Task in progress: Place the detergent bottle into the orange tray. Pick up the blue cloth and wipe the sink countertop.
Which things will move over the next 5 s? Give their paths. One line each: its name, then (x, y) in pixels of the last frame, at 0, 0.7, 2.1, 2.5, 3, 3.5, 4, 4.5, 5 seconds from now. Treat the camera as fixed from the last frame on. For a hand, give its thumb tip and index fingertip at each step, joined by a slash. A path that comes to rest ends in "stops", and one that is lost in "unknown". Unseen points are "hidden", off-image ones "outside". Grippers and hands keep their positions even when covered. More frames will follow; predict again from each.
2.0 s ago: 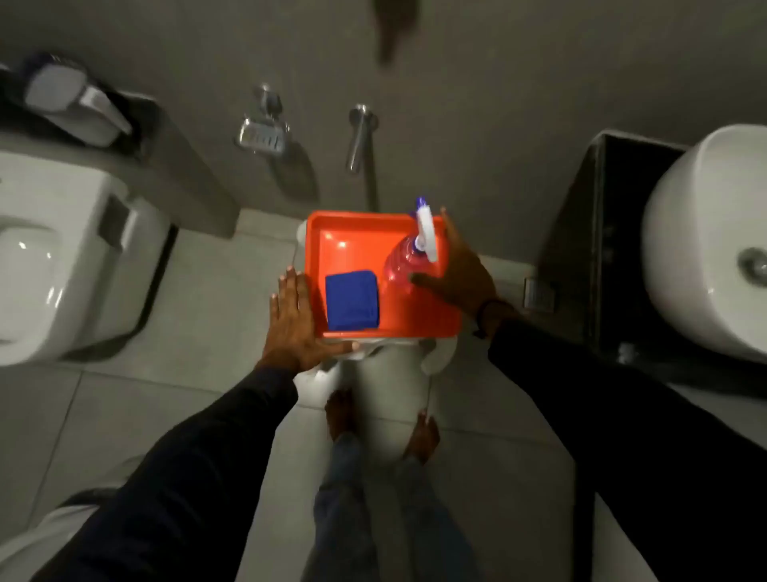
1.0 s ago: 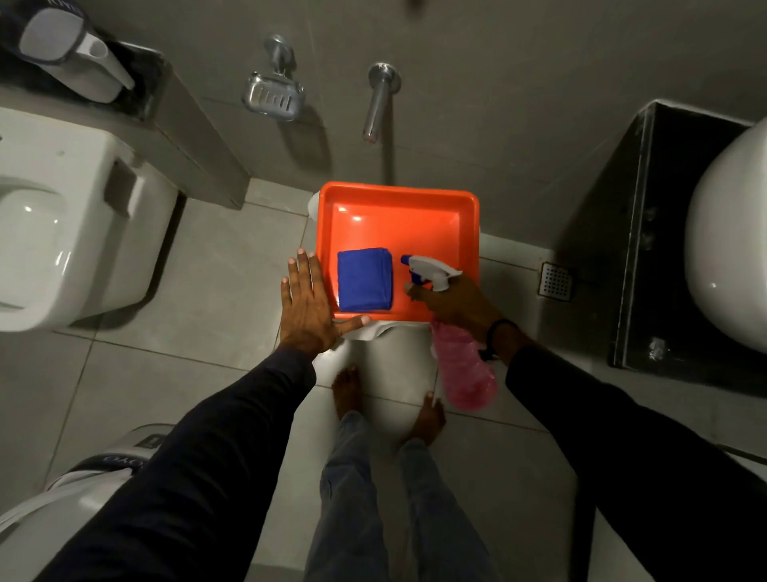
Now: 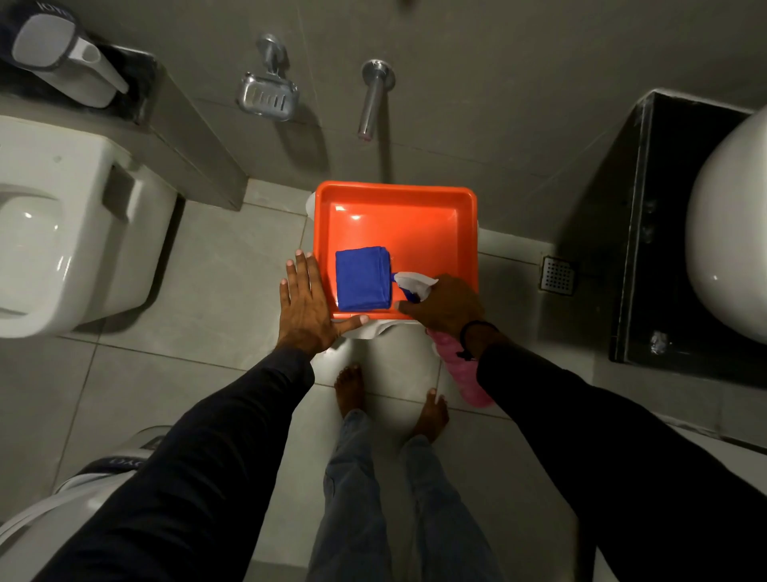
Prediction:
pink spray bottle with white and blue trigger: (455, 350) (460, 248) (449, 247) stops
folded blue cloth: (363, 278) (363, 278) (368, 272) (411, 305) (645, 327) (677, 343) (671, 340) (665, 269) (679, 139)
left hand: (368, 318)/(310, 260) (368, 317)/(309, 260) (356, 288)/(345, 267) (402, 315)/(410, 306) (614, 342)/(605, 328) (656, 355)/(641, 316) (638, 373)/(678, 325) (640, 308)/(674, 250) (648, 178)/(680, 128)
right hand: (400, 302)/(426, 290) (443, 185)/(451, 197) (375, 288)/(392, 302) (432, 319)/(458, 331) (652, 351)/(673, 356) outside outside outside outside

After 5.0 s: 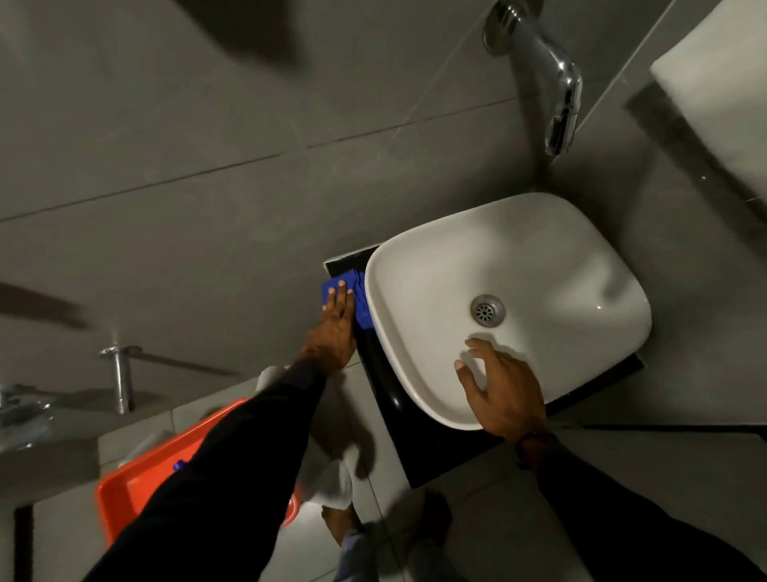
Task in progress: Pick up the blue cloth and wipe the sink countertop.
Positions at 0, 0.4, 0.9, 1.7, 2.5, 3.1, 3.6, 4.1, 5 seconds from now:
folded blue cloth: (348, 299) (341, 275) (374, 370) (428, 481) (430, 473) (499, 442) (637, 377) (595, 404) (471, 469)
left hand: (347, 332)/(346, 289) (342, 305)/(340, 267) (375, 407)/(380, 361) (423, 518)/(426, 462) (438, 417)/(432, 363) (457, 407)/(423, 354) (471, 412)/(417, 359) (476, 413)/(421, 362) (477, 493)/(464, 494)
right hand: (461, 363)/(467, 342) (462, 364)/(468, 349) (467, 362)/(467, 348) (504, 456)/(503, 447) (418, 523)/(413, 463) (504, 467)/(496, 421) (635, 392)/(635, 355) (579, 432)/(578, 387) (485, 475)/(465, 444)

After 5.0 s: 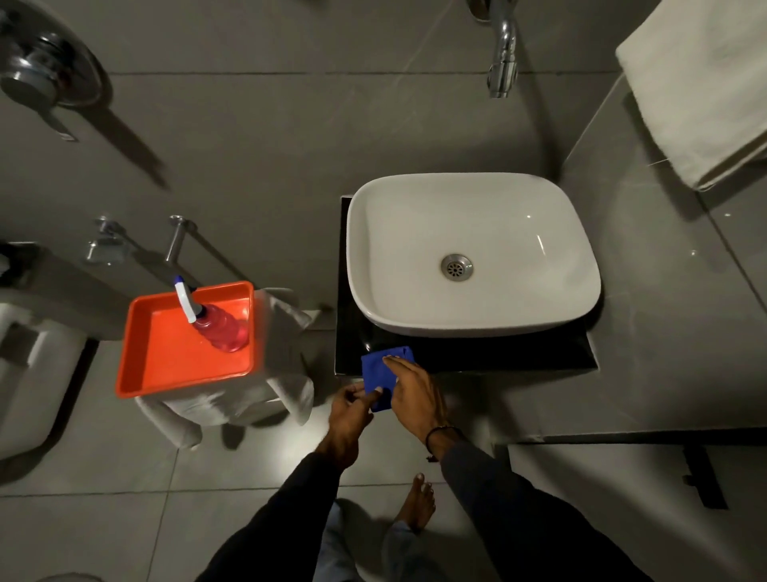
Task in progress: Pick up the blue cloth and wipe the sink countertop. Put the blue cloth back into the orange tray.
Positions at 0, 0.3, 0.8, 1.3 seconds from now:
folded blue cloth: (386, 376) (384, 390) (268, 410) (150, 380)
left hand: (382, 394)/(374, 397) (372, 394)/(376, 388) (251, 424)/(258, 415) (128, 391)/(137, 388)
right hand: (394, 383)/(388, 355) (392, 386)/(411, 372) (275, 412)/(285, 405) (155, 379)/(171, 371)

